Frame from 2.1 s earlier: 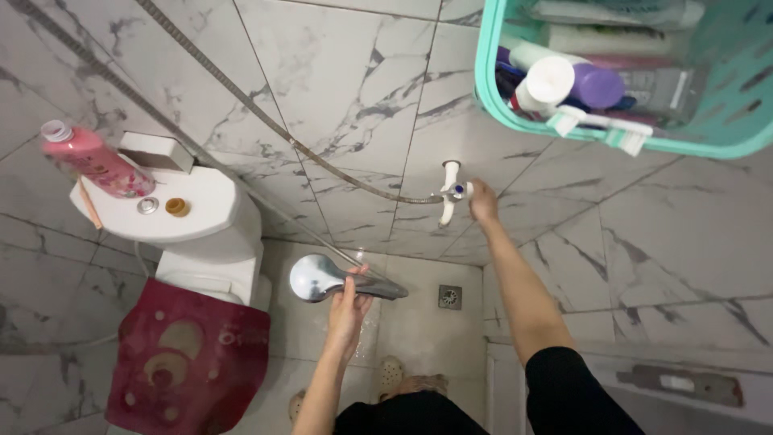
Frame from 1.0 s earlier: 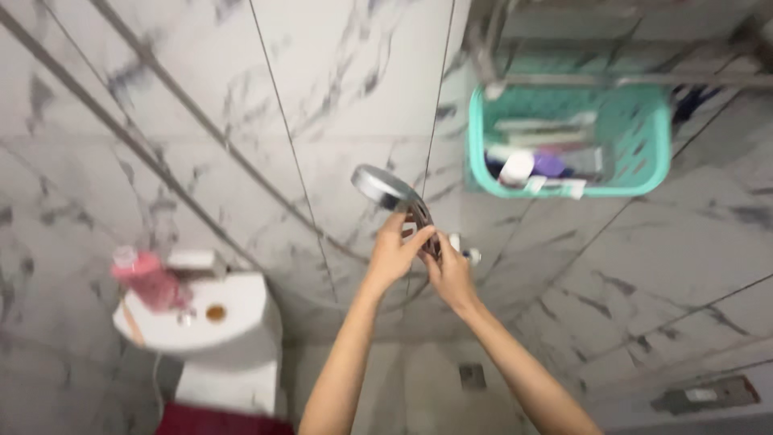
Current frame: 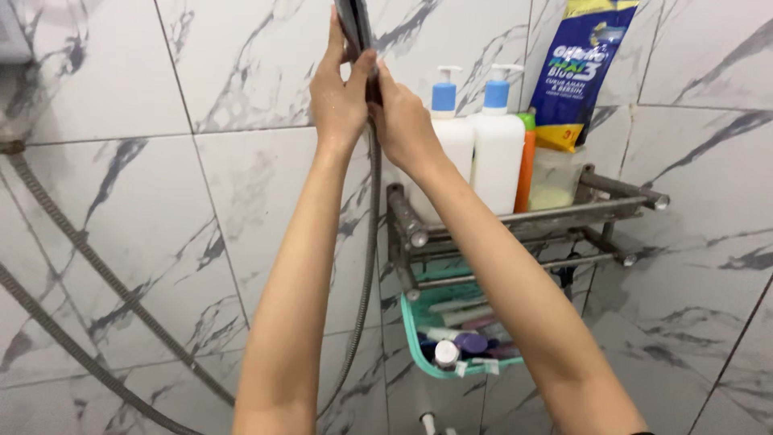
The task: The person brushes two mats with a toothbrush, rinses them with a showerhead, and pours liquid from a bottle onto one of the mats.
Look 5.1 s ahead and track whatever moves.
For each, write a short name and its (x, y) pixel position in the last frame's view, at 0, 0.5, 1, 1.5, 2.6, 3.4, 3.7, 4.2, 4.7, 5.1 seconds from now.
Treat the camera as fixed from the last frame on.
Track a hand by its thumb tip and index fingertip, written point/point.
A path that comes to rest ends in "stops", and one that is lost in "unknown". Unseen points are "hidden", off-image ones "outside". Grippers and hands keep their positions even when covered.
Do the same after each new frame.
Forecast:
chrome showerhead with hose: (355, 22) (362, 37) (362, 54) hidden hidden hidden hidden hidden hidden hidden
left hand: (370, 57)/(331, 9) (372, 67)/(341, 25) (374, 78)/(343, 41) (348, 371)/(347, 348) outside outside outside outside outside outside
right hand: (373, 107)/(378, 59) (373, 106)/(375, 86) (382, 123)/(377, 111) (382, 376)/(379, 370) outside outside outside outside outside outside

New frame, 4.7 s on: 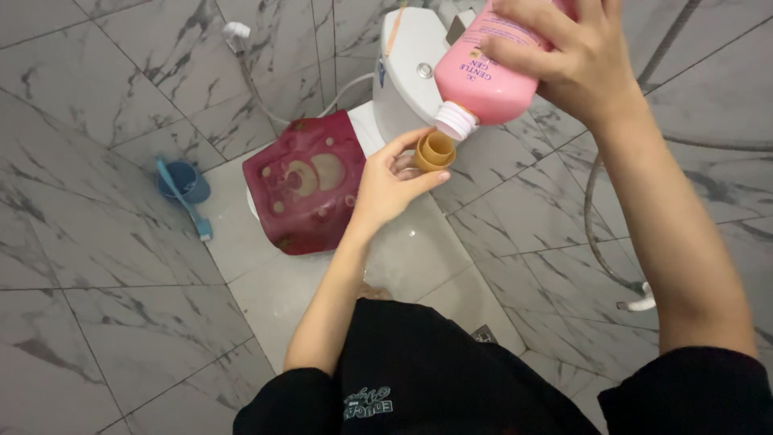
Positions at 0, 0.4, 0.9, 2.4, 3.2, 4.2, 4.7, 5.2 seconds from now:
pink detergent bottle: (507, 51) (546, 54) (603, 72) (610, 144) (612, 118) (726, 94) (736, 95) (734, 91)
gold bottle cap: (435, 151) (462, 152) (492, 163) (474, 187) (480, 175) (503, 171) stops
left hand: (441, 177)/(430, 130) (468, 182)/(462, 134) (491, 190)/(493, 141) (476, 215)/(498, 173) (479, 202)/(498, 163) (495, 201)/(516, 161) stops
right hand: (519, 60)/(503, 56) (554, 64)/(539, 66) (604, 83)/(587, 85) (615, 155)/(584, 151) (610, 125)/(579, 128) (638, 120)/(609, 126) (644, 118)/(611, 126) (637, 117)/(606, 127)

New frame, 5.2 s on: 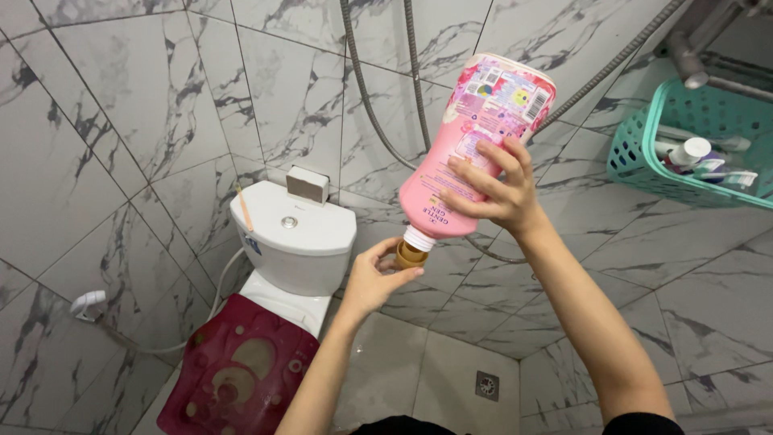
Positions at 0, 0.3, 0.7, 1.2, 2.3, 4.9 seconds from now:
pink detergent bottle: (479, 147) (477, 149) (465, 166) (464, 209) (482, 219) hidden
gold bottle cap: (411, 253) (410, 254) (403, 263) (406, 294) (423, 286) (411, 279)
left hand: (418, 273)/(408, 240) (418, 273)/(407, 239) (414, 281)/(403, 249) (413, 310)/(404, 278) (430, 305)/(421, 271) (418, 294)/(409, 263)
right hand: (452, 179)/(443, 195) (449, 180)/(442, 196) (447, 199)/(439, 207) (452, 234)/(446, 234) (474, 233)/(454, 243) unknown

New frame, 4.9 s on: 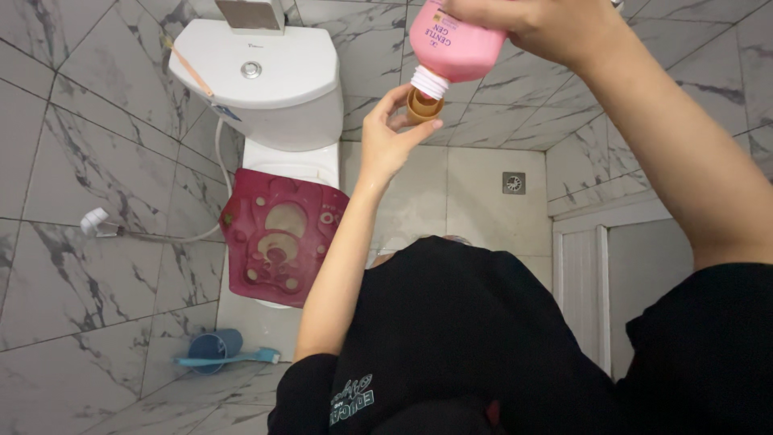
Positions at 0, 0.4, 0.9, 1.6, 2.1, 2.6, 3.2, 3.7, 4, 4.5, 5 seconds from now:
pink detergent bottle: hidden (467, 26) outside outside outside outside outside (760, 81) (752, 82) (762, 73) (725, 114)
gold bottle cap: (423, 106) (425, 106) (471, 110) (652, 135) (685, 158) (695, 158) (663, 178) (645, 179) (633, 179) (627, 174) (632, 152)
left hand: (436, 124)/(415, 85) (437, 126)/(418, 86) (481, 135)/(466, 91) (666, 161)/(651, 112) (702, 183)/(681, 133) (707, 184)/(691, 135) (673, 196)/(660, 167) (648, 195)/(642, 173) (634, 194)/(631, 172) (628, 186)/(629, 168) (638, 171)/(638, 141)

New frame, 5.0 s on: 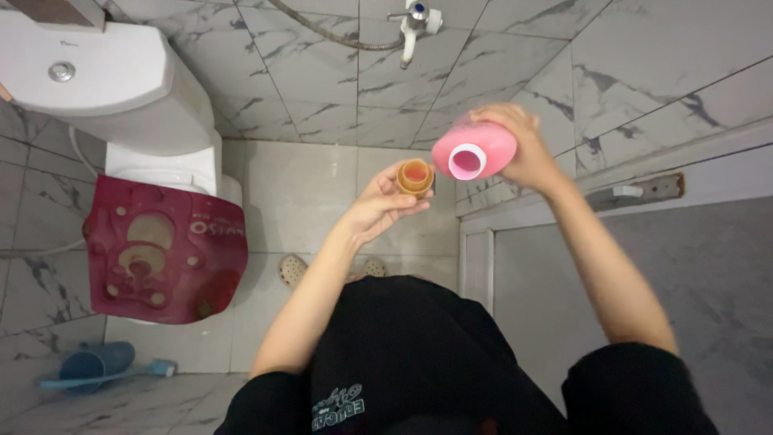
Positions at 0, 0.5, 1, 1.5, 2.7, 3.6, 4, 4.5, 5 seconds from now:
pink detergent bottle: (478, 145) (433, 147) (276, 108) (124, 37) (98, 17) stops
gold bottle cap: (414, 178) (360, 166) (179, 197) (55, 246) (36, 220) (107, 91) (110, 94) (100, 83) (100, 83)
peach toothbrush: (5, 93) (5, 93) (5, 93) (5, 93) (26, 79) (284, 123) (304, 151) (379, 162) (426, 117)
chrome tap handle with blue dot: (418, 11) (418, 11) (418, 11) (418, 11) (418, 11) (418, 11) (418, 11) (418, 11) (440, 20)
left hand: (415, 198)/(424, 165) (378, 191)/(362, 147) (200, 211)/(166, 181) (86, 245)/(51, 240) (68, 215)/(45, 222) (129, 101)/(98, 86) (133, 98)/(95, 83) (203, 112)/(175, 91) (448, 38)/(425, 42)
right hand: (474, 160)/(474, 119) (430, 180)/(434, 145) (278, 141)/(280, 108) (123, 63)/(139, 21) (34, 92)/(33, 69) (279, 142)/(283, 136) (298, 164)/(302, 158) (377, 160)/(376, 160) (429, 129)/(427, 130)

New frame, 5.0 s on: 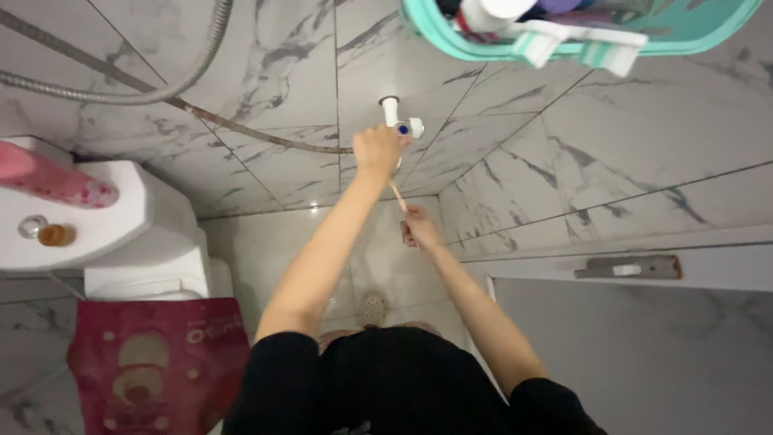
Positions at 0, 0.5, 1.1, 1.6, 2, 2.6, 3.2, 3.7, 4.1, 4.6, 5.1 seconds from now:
peach toothbrush: (401, 201) (398, 204) (395, 202) (397, 205) (399, 209) (400, 213) (399, 208) (419, 231) (386, 241) (271, 298) (193, 383)
left hand: (413, 141)/(391, 145) (409, 137)/(389, 147) (409, 137)/(388, 151) (410, 137)/(388, 152) (410, 137)/(387, 152) (409, 137)/(387, 153) (404, 136)/(380, 149) (390, 142)/(369, 133) (348, 261)/(345, 260) (295, 303)/(301, 302) (219, 388)/(224, 388)
right hand: (407, 212)/(405, 211) (402, 212)/(399, 209) (398, 210)/(395, 208) (400, 215)/(396, 212) (401, 219)/(398, 216) (405, 225)/(402, 222) (405, 223)/(402, 219) (429, 240)/(427, 228) (402, 258)/(397, 240) (322, 309)/(309, 289) (157, 262)/(142, 237)

